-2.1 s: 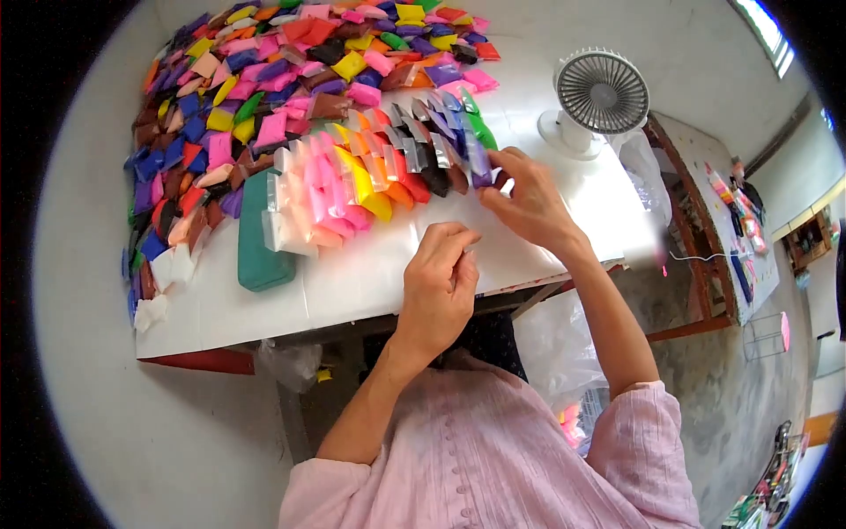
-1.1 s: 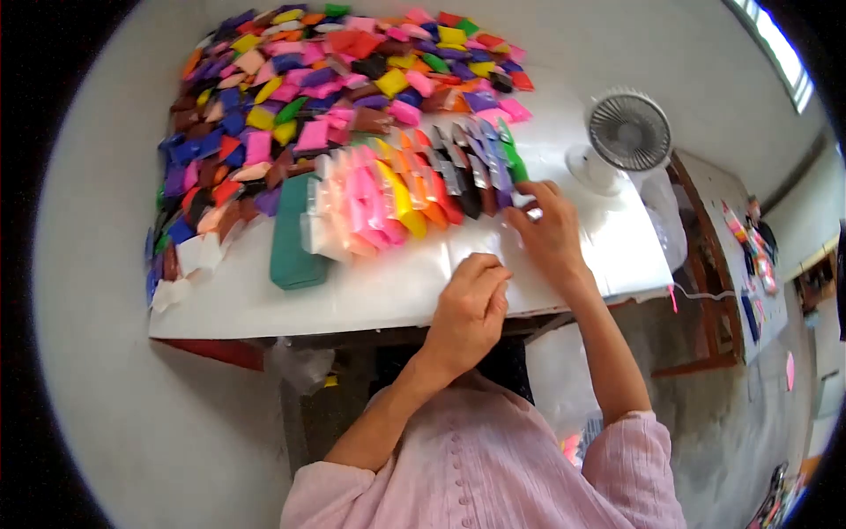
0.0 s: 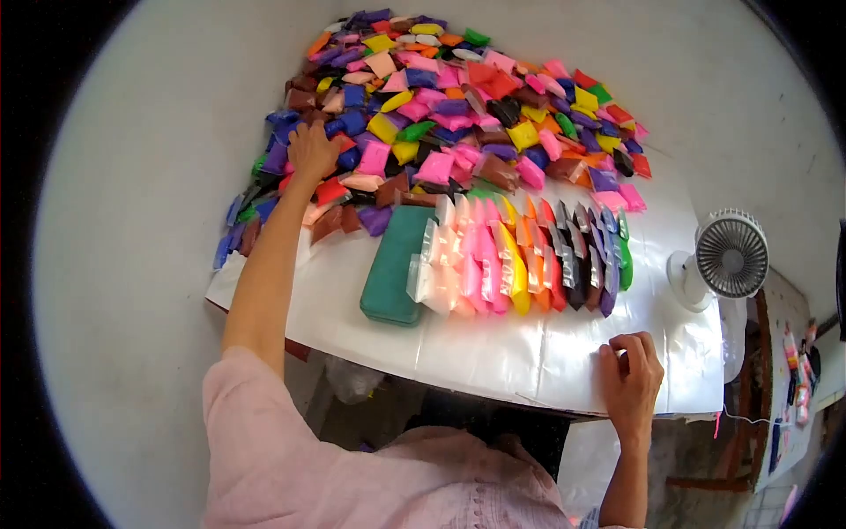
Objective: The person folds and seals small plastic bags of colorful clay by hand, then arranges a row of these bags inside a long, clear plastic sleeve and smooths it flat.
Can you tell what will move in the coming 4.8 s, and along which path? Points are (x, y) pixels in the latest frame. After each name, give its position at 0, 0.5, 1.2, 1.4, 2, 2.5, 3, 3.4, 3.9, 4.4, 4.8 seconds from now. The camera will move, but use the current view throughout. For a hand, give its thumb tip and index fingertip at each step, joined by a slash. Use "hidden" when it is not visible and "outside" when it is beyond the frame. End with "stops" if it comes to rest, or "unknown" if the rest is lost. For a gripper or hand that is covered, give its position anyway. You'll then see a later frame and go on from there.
blue clay bag: (330, 128) (350, 103) (588, 397) (579, 399) (582, 417) (582, 421) (593, 415) (596, 414) (586, 405) (582, 403) (598, 404)
left hand: (332, 138)/(318, 125) (337, 124)/(335, 110) (574, 394)/(582, 368) (572, 401)/(572, 380) (577, 422)/(573, 414) (586, 401)/(573, 413) (581, 403)/(573, 417) (573, 424)/(569, 424) (571, 416)/(562, 415) (563, 417)/(558, 417) (563, 423)/(561, 419)
right hand: (609, 351)/(617, 349) (610, 351)/(619, 350) (589, 410)/(591, 390) (575, 417)/(580, 399) (588, 413)/(585, 413) (583, 416)/(577, 431) (598, 410)/(580, 436) (609, 400)/(582, 431) (589, 426)/(602, 432) (589, 423)/(599, 432) (597, 426)/(606, 428)

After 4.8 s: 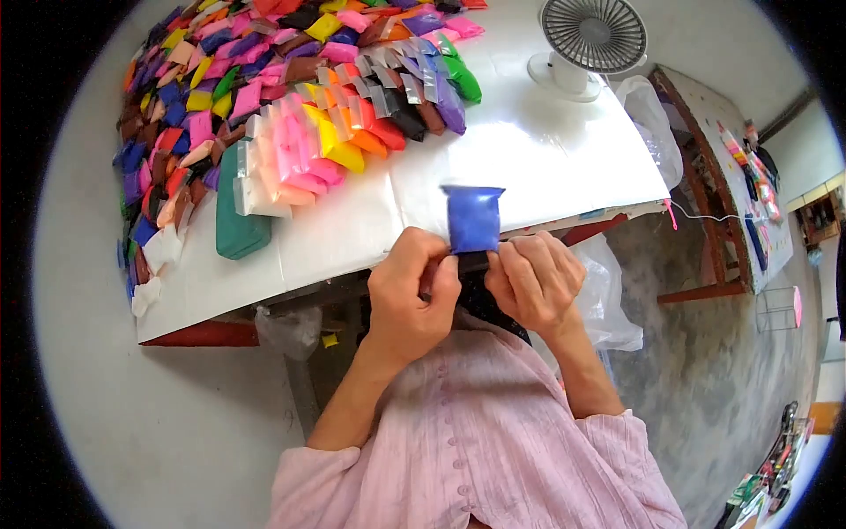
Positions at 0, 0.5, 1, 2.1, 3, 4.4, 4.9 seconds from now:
blue clay bag: (473, 220) (476, 215) (485, 100) (475, 107) stops
green clay bag: (225, 83) (225, 83) (225, 83) (225, 83) (225, 83) (427, 190) (436, 210)
left hand: (445, 260)/(440, 257) (473, 241)/(451, 187) (425, 186)/(429, 174) (422, 197)/(431, 192) (186, 118)/(184, 107) (395, 222)/(407, 198) (410, 237)/(412, 225)
right hand: (494, 248)/(503, 245) (486, 234)/(498, 202) (474, 114)/(501, 109) (477, 145)/(489, 143) (465, 170)/(475, 169) (404, 200)/(408, 173) (401, 220)/(425, 217)

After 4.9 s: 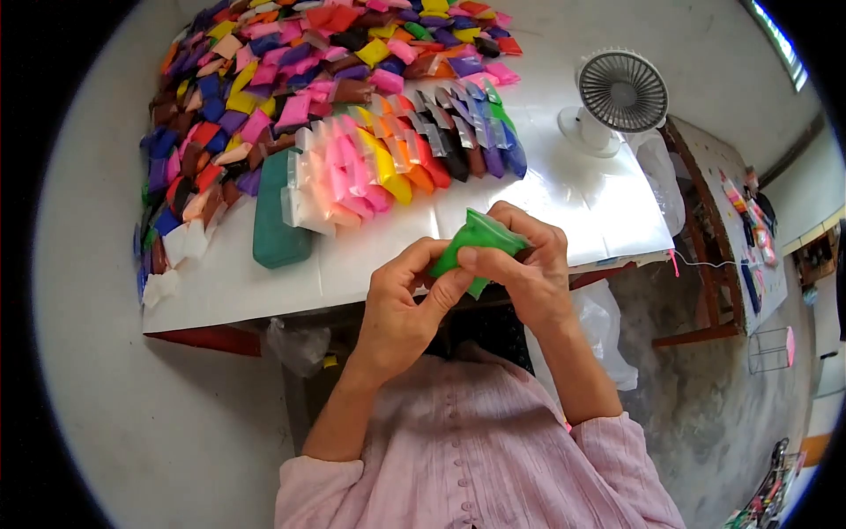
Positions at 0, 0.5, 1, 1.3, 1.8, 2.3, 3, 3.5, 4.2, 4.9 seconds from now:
green clay bag: (476, 247) (465, 261) (467, 256) (474, 259) (478, 261) (474, 256) (484, 259) (548, 191) (526, 142) (528, 143)
left hand: (469, 271)/(467, 260) (459, 275)/(463, 264) (458, 273)/(466, 269) (461, 267)/(471, 279) (460, 286)/(452, 290) (453, 280)/(444, 284) (462, 291)/(457, 298) (467, 247)/(466, 229) (456, 241)/(452, 236) (454, 241)/(450, 237)
right hand: (463, 254)/(481, 254) (472, 242)/(487, 265) (484, 251)/(495, 276) (492, 237)/(496, 274) (500, 230)/(502, 270) (495, 270)/(521, 277) (495, 287)/(509, 293) (533, 216)/(544, 201) (532, 170)/(542, 141) (553, 179)/(559, 150)

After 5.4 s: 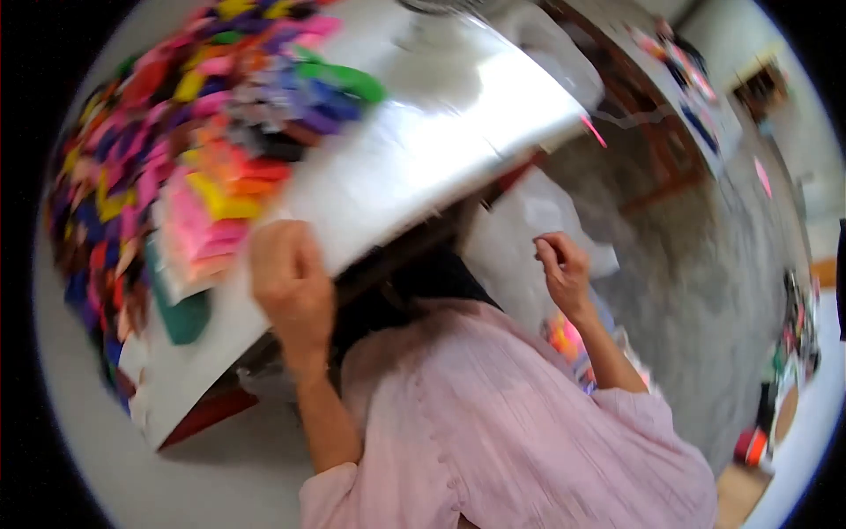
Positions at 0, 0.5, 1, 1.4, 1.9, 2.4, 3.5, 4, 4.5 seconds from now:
large translucent white plastic bag: (522, 238) (522, 238) (535, 239) (526, 240) (531, 246) (528, 252) (531, 248) (541, 246) (556, 249)
left hand: (301, 233)/(299, 229) (315, 224)/(314, 221) (519, 257)/(494, 233) (499, 244)/(499, 239) (496, 243)/(497, 242) (484, 276)/(486, 261) (489, 286)/(488, 273) (499, 239)/(491, 231) (507, 240)/(500, 230)
right hand: (540, 242)/(538, 243) (557, 298)/(557, 302) (548, 215)/(528, 217) (545, 245)/(548, 248) (515, 248)/(511, 247) (524, 237)/(528, 237) (532, 262)/(535, 260) (551, 286)/(550, 282) (665, 318)/(668, 317)

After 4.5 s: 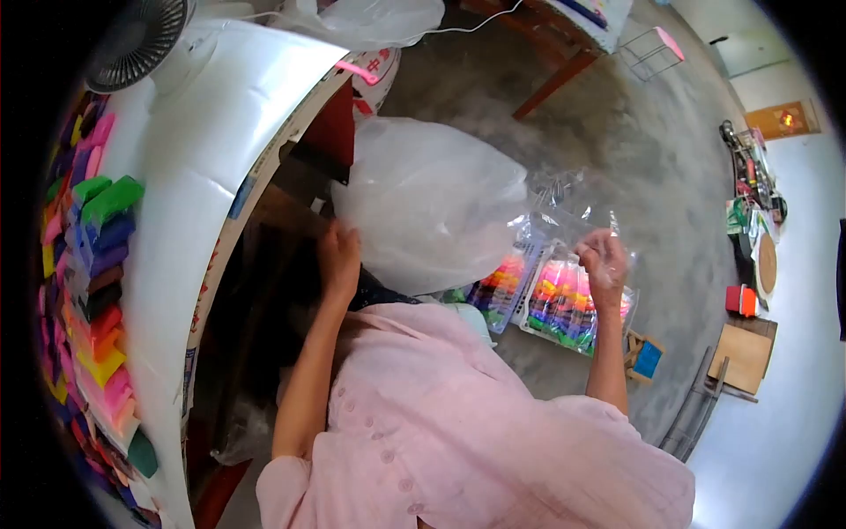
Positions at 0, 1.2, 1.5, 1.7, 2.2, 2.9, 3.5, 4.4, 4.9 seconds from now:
large translucent white plastic bag: (430, 202) (188, 398) stops
clear plastic sleeve: (566, 218) (150, 324) (106, 420) (145, 380) (150, 402) (192, 388) (175, 391) (171, 396) (166, 380)
left hand: (356, 229)/(348, 219) (79, 402)/(69, 382) unknown
right hand: (581, 245)/(584, 242) (417, 93)/(396, 65) unknown

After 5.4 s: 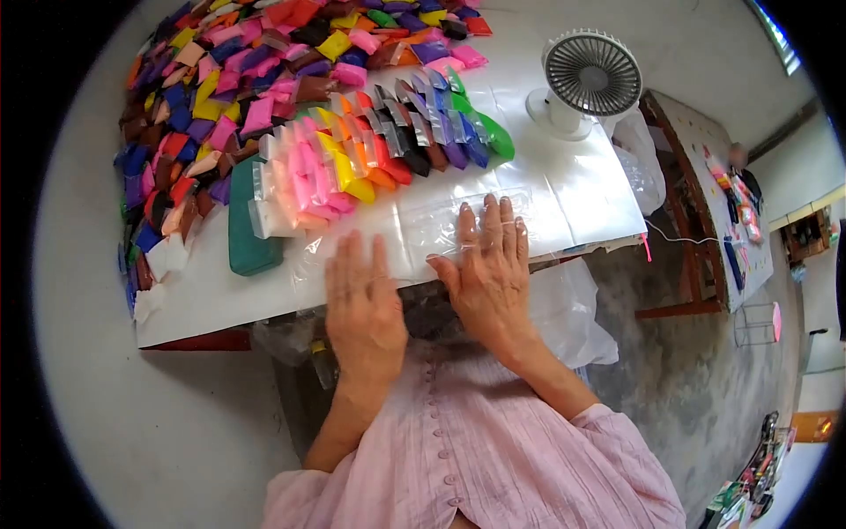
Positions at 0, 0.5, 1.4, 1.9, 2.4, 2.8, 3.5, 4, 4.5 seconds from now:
blue clay bag: (475, 147) (475, 147) (475, 147) (472, 142) (480, 140) (490, 145) (489, 241) (495, 217) (500, 214)
green clay bag: (496, 136) (496, 136) (489, 126) (484, 123) (495, 118) (516, 128) (510, 226) (517, 213) (519, 211)
clear plastic sleeve: (416, 268) (418, 268) (398, 264) (395, 262) (397, 265) (401, 257) (415, 266) (414, 263) (413, 260)
left hand: (391, 283)/(377, 239) (413, 274)/(400, 229) (442, 248)/(439, 227) (445, 250)/(443, 217) (446, 255)/(452, 217) (456, 240)/(469, 211) (447, 234)/(466, 194) (469, 249)/(473, 212) (476, 252)/(481, 214)
right hand: (431, 258)/(469, 208) (440, 261)/(471, 215) (494, 142)/(486, 107) (448, 134)/(489, 121) (481, 136)/(506, 122) (495, 145)/(520, 120) (490, 255)/(527, 216) (495, 238)/(536, 211) (505, 236)/(538, 218)

